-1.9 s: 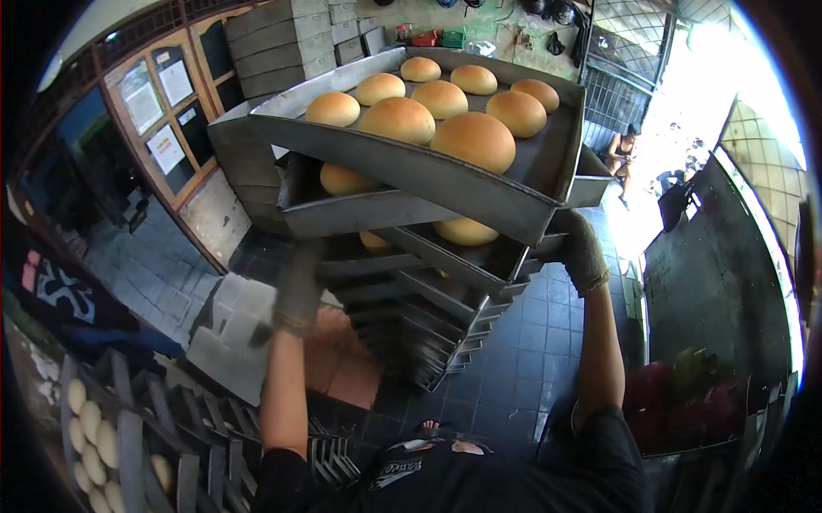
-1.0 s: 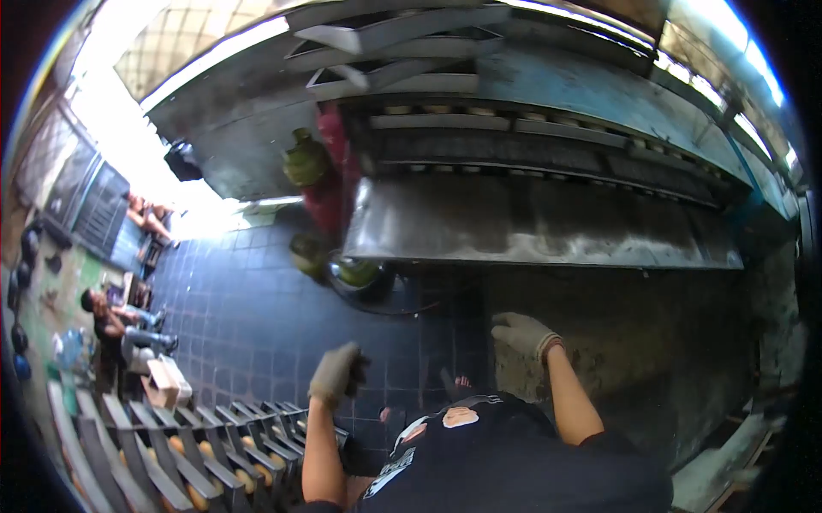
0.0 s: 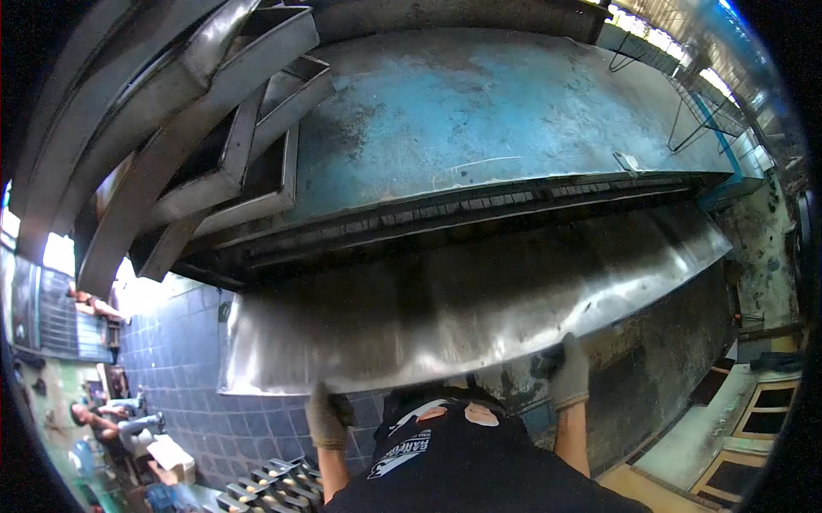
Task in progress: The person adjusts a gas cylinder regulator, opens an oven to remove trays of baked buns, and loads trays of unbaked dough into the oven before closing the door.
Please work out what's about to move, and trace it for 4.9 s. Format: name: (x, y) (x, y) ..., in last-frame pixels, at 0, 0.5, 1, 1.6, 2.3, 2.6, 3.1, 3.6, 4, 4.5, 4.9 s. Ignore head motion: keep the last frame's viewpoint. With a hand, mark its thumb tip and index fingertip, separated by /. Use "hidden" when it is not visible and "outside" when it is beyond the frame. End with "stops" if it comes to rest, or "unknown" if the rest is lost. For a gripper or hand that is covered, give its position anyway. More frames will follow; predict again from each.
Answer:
long blue metal oven door: (469, 310) (533, 219) (551, 224) (236, 227) stops
left hand: (317, 381)/(335, 391) (262, 239)/(286, 257) (266, 226)/(280, 223) (368, 409)/(370, 408) (242, 395)/(239, 389) (245, 350)/(238, 344) (272, 327)/(266, 316) stops
right hand: (575, 331)/(556, 340) (621, 194)/(621, 200) (634, 188)/(643, 167) (535, 352)/(536, 350) (320, 442)/(328, 446) (287, 365)/(295, 365) (297, 359)/(300, 354) (295, 368)/(298, 362) (301, 364)/(304, 360) stops

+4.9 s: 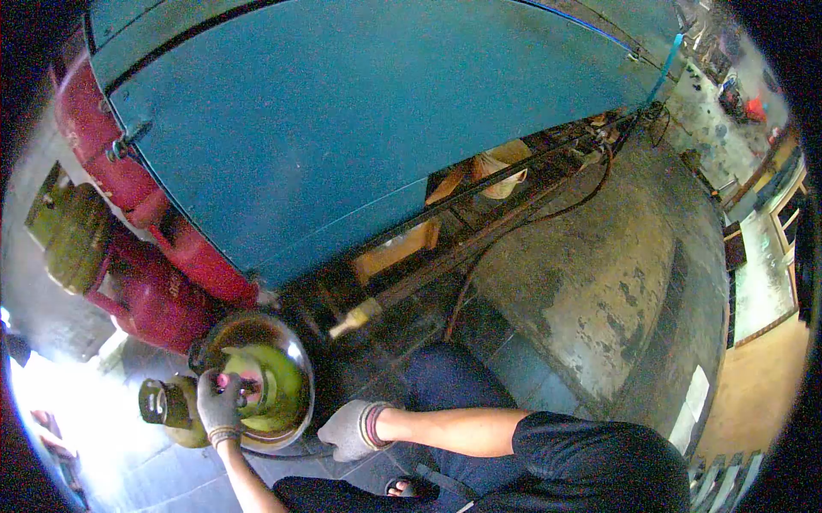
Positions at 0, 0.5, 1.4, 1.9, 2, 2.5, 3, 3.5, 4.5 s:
green gas cylinder with red-knobbed regulator: (261, 386) (261, 386) (259, 381) (263, 381) (261, 382) (240, 370) (248, 380) (252, 393) (257, 386)
left hand: (233, 377)/(221, 371) (233, 377)/(221, 371) (254, 388)/(263, 374) (266, 393)/(268, 384) (274, 392)/(279, 385) (262, 395)/(259, 380) (274, 419)/(277, 406) (315, 438)/(314, 442) (280, 444)/(280, 461)
right hand: (342, 454)/(340, 442) (343, 453)/(342, 440) (336, 448)/(338, 433) (339, 453)/(338, 437) (342, 454)/(341, 438) (339, 444)/(340, 432) (300, 423)/(288, 397) (296, 435)/(278, 409) (316, 436)/(309, 424)

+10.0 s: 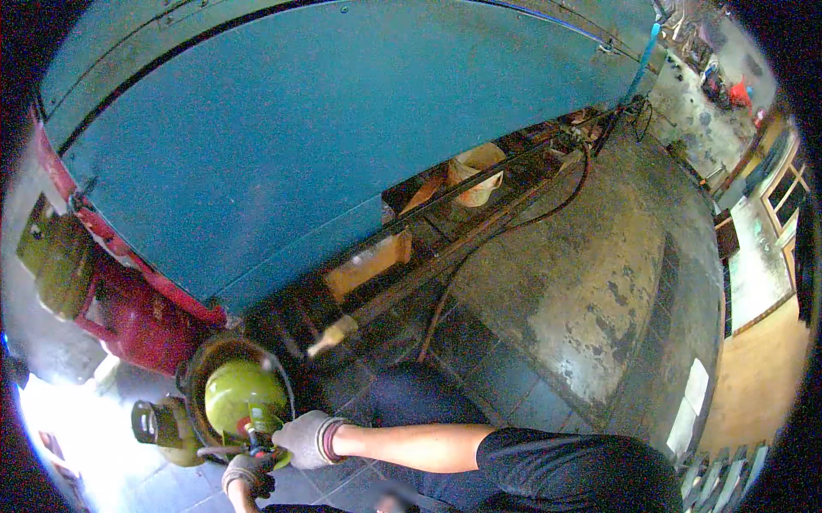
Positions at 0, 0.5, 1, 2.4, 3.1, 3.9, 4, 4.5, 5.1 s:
green gas cylinder with red-knobbed regulator: (245, 401) (245, 401) (245, 402) (234, 417) (242, 403) stops

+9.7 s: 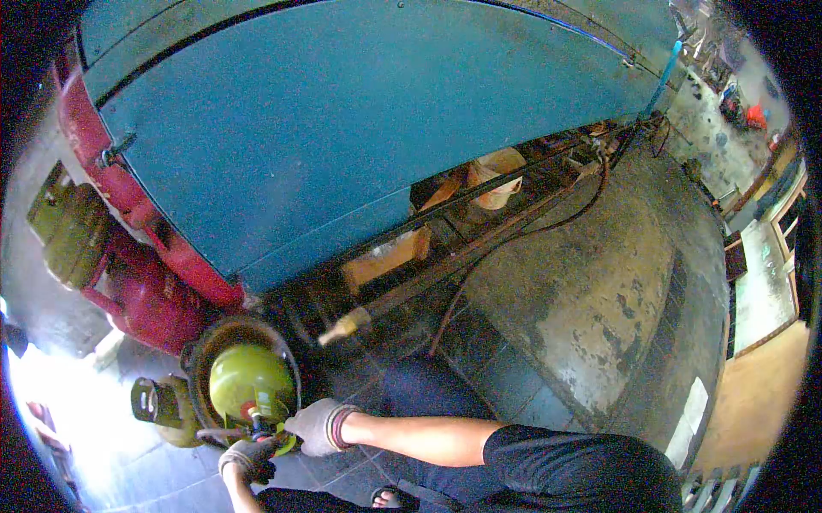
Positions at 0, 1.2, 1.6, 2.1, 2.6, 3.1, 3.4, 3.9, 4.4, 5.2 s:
left hand: (281, 445)/(271, 462) (277, 446)/(272, 460) (273, 451)/(272, 459) (274, 442)/(272, 459) (271, 443)/(270, 458) (270, 458)/(279, 479) outside unknown
right hand: (309, 445)/(304, 436) (309, 446)/(303, 435) (307, 443)/(303, 433) (309, 443)/(304, 434) (309, 447)/(303, 436) (325, 494)/(323, 483) outside (696, 487)/(675, 482) unknown

